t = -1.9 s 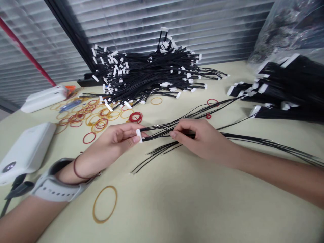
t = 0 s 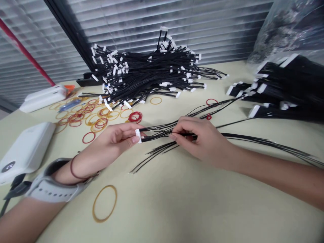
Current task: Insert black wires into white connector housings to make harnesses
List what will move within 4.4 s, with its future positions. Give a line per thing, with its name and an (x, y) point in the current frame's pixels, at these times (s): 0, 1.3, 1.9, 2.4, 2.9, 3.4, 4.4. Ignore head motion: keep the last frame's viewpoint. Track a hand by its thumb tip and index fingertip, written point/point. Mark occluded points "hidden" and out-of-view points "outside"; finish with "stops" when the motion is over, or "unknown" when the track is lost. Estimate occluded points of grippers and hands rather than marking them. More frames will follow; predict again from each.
white connector housing with attached black wires: (165, 127) (166, 129) (165, 134) (166, 133) (166, 130) (169, 125) (169, 127)
single black wire: (218, 128) (217, 129) (216, 132) (216, 132) (224, 133) (228, 136) (218, 134)
left hand: (144, 138)/(148, 132) (145, 137)/(150, 132) (151, 144)/(155, 137) (154, 144)/(157, 135) (153, 140)/(154, 132) (151, 136)/(152, 128) (150, 137)/(153, 129)
right hand: (173, 135)/(176, 140) (172, 136)/(175, 141) (164, 143)/(166, 146) (165, 143)/(167, 147) (169, 136)/(169, 141) (172, 137)/(165, 139) (174, 142)/(170, 147)

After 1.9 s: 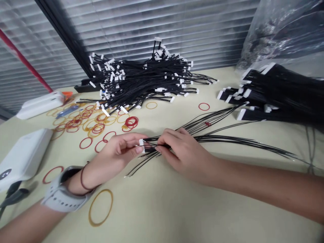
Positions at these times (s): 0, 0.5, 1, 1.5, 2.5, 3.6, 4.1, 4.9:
white connector housing with attached black wires: (159, 138) (160, 137) (160, 135) (163, 130) (163, 132) (159, 139) (157, 138) (163, 118)
single black wire: (205, 135) (205, 135) (212, 135) (214, 139) (206, 137) (204, 136) (198, 136) (202, 129)
left hand: (146, 148)/(150, 141) (149, 148)/(152, 139) (148, 144)/(149, 137) (146, 140)/(147, 132) (145, 141)/(148, 133) (146, 148)/(152, 142) (146, 145)/(150, 140) (153, 122)/(155, 117)
right hand: (158, 146)/(160, 149) (159, 147)/(161, 150) (162, 140)/(163, 145) (165, 141)/(160, 143) (167, 145)/(164, 151) (163, 145)/(164, 151) (160, 145)/(161, 149) (161, 127)/(158, 129)

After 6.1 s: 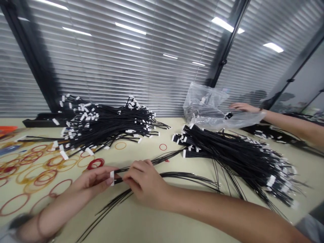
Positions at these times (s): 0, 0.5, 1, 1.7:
left hand: (115, 177)/(120, 167) (115, 176)/(120, 166) (116, 178)/(119, 169) (118, 181)/(123, 174)

